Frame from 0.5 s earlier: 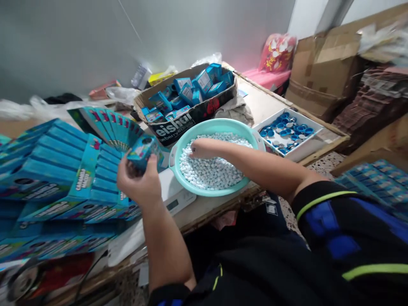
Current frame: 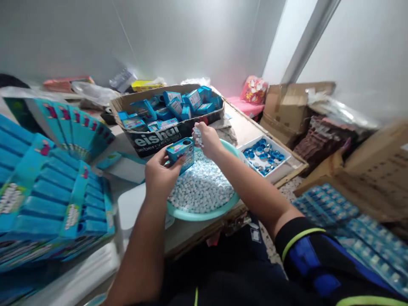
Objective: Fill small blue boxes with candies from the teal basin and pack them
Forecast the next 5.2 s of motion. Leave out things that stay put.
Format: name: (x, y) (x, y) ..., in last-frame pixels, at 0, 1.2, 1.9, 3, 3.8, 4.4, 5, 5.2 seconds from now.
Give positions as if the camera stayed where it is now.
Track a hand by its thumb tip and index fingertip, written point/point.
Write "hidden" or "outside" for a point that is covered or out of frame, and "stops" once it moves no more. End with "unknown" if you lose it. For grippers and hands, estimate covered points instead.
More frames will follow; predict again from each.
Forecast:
small blue candy box: (181, 155) (184, 160) (183, 157) (166, 151) (137, 198) (137, 198) (132, 195) (147, 180)
handful of white candies: (198, 136) (198, 143) (194, 146) hidden hidden hidden hidden hidden
left hand: (188, 157)/(179, 146) (190, 164)/(186, 151) (189, 161)/(184, 147) (172, 154)/(158, 142) (141, 200)/(102, 184) (87, 214)/(60, 202) (141, 197)/(124, 183) (144, 194)/(149, 172)
right hand: (195, 121)/(197, 128) (189, 120)/(194, 134) (183, 117)/(185, 136) unknown

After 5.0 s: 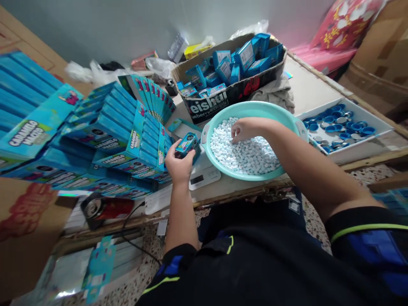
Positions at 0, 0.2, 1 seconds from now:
small blue candy box: (188, 147) (198, 136) (192, 137)
left hand: (194, 150)/(182, 138) (197, 148)/(200, 130) (194, 144)/(189, 129)

